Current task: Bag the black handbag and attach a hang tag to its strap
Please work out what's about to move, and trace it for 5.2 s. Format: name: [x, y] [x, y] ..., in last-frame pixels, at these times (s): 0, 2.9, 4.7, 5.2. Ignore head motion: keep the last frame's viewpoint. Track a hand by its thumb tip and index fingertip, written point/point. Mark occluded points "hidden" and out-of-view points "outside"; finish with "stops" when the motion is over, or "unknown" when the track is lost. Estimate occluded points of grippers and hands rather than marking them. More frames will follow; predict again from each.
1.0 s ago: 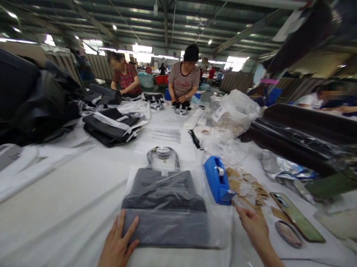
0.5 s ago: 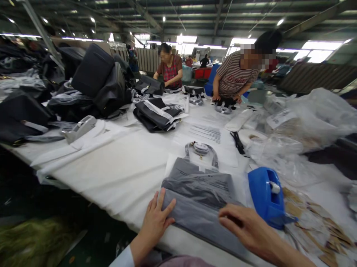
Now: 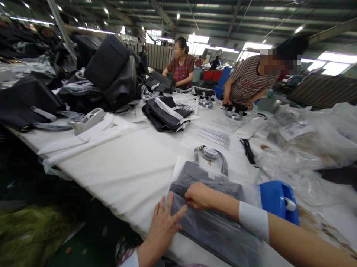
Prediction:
black handbag in clear plastic bag: [215, 211] [221, 199] [223, 189] [220, 195]
left hand: [173, 224]/[184, 206] [193, 180]/[192, 177] [202, 181]/[201, 185] [197, 192]/[194, 195]
right hand: [191, 202]/[190, 203] [234, 203]/[234, 195] [218, 183]/[214, 181] [216, 176]/[218, 182]

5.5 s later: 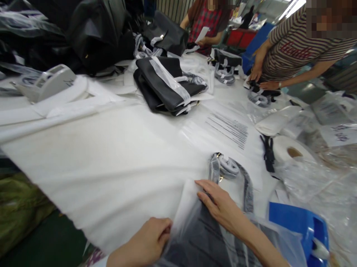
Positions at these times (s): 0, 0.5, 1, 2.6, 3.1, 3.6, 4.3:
black handbag in clear plastic bag: [216, 239] [214, 260] [201, 240] [231, 214] [222, 215] [221, 210] [221, 217]
left hand: [168, 236]/[169, 243] [157, 259]/[161, 264] [152, 247]/[152, 233] [206, 187]/[200, 194] [203, 193]/[196, 196] [206, 198]/[198, 199] [199, 196]/[199, 196]
right hand: [202, 192]/[197, 181] [193, 181]/[192, 178] [200, 176]/[197, 174] [223, 202]/[216, 203] [222, 207]/[214, 201] [236, 208]/[221, 196] [209, 202]/[212, 208]

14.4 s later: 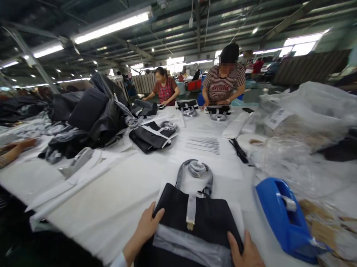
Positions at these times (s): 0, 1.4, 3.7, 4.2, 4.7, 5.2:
black handbag with white protective strips: [192, 231] [200, 235] [201, 221] stops
brown hang tag with string: hidden hidden hidden hidden [340, 217] outside
left hand: [165, 211]/[163, 206] [152, 214]/[160, 215] unknown
right hand: [233, 237]/[243, 230] [238, 222]/[253, 225] unknown

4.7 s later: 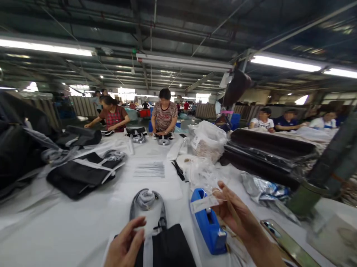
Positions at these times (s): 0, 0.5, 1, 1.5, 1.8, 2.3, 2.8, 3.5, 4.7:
brown hang tag with string: [205, 203] outside outside outside outside [165, 251] [147, 236] [135, 221] [130, 207]
left hand: [141, 230]/[143, 220] outside/[204, 253] [211, 259]/outside [193, 266]/outside [134, 225]/[134, 234] [135, 221]/[133, 220] [129, 220]/[127, 227] [127, 202]/[128, 207] [129, 209]/[130, 198]
right hand: [224, 190]/[220, 184] [217, 226]/[214, 219] [241, 254]/[230, 247] outside [161, 263]/outside [153, 217]/[155, 224] [133, 216]/[136, 224] [125, 206]/[126, 211] [133, 202]/[130, 208]

